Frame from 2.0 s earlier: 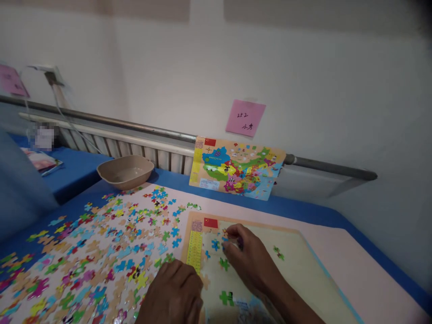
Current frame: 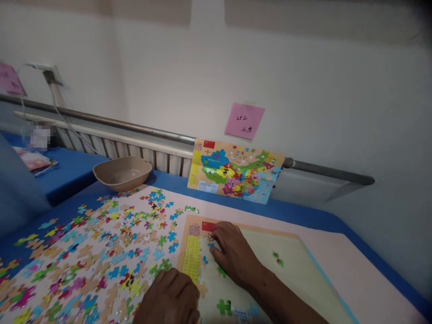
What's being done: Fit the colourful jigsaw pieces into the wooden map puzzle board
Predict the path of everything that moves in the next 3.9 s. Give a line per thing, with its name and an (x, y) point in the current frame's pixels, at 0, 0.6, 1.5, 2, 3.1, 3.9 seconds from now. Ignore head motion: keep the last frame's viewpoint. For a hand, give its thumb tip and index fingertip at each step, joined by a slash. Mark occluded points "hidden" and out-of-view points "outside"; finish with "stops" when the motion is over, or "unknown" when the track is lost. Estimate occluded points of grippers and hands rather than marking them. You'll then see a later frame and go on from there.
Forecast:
right hand: (214, 248)/(214, 243) (214, 250)/(212, 243) (214, 258)/(208, 241) (212, 260)/(206, 242) (217, 251)/(212, 253) (217, 253)/(211, 253)

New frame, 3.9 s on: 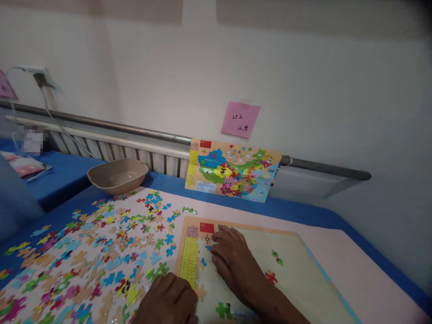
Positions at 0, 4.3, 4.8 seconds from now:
left hand: (184, 306)/(191, 306) (189, 275)/(180, 272) (196, 278)/(184, 282)
right hand: (216, 255)/(209, 255) (195, 282)/(195, 274) (195, 278)/(196, 276)

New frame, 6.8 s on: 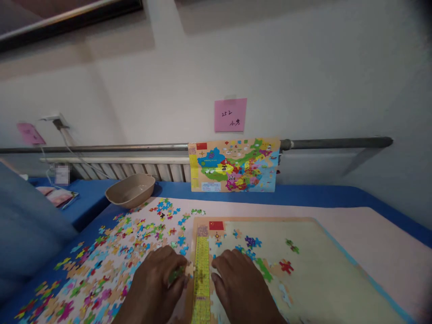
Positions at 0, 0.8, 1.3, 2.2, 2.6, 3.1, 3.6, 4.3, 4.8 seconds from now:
tan and yellow jigsaw piece: (189, 269) hidden hidden (213, 236) (213, 236) (212, 235) (213, 235) hidden hidden
left hand: (179, 271)/(186, 272) (204, 241)/(209, 241) (204, 240)/(208, 243) (209, 240)/(209, 248) (208, 241)/(210, 245) (202, 236)/(207, 242) (205, 239)/(205, 248) (209, 241)/(211, 245) (205, 238)/(208, 246)
right hand: (216, 274)/(213, 277) (219, 267)/(219, 256) (219, 268)/(220, 258) (221, 265)/(216, 253) (222, 262)/(210, 250) (224, 262)/(210, 251) (223, 261)/(209, 245) (224, 261)/(208, 245) (232, 250)/(222, 253)

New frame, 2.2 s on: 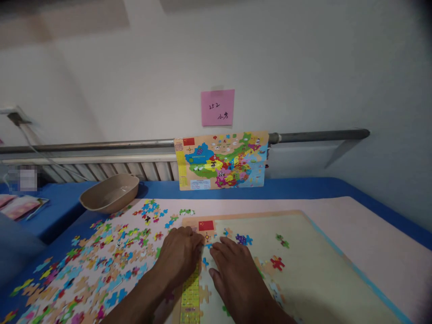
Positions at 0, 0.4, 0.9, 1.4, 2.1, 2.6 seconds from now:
right hand: (211, 268)/(206, 254) (213, 264)/(200, 252) (215, 264)/(200, 253) (213, 263)/(198, 247) (214, 263)/(198, 247) (222, 250)/(213, 254)

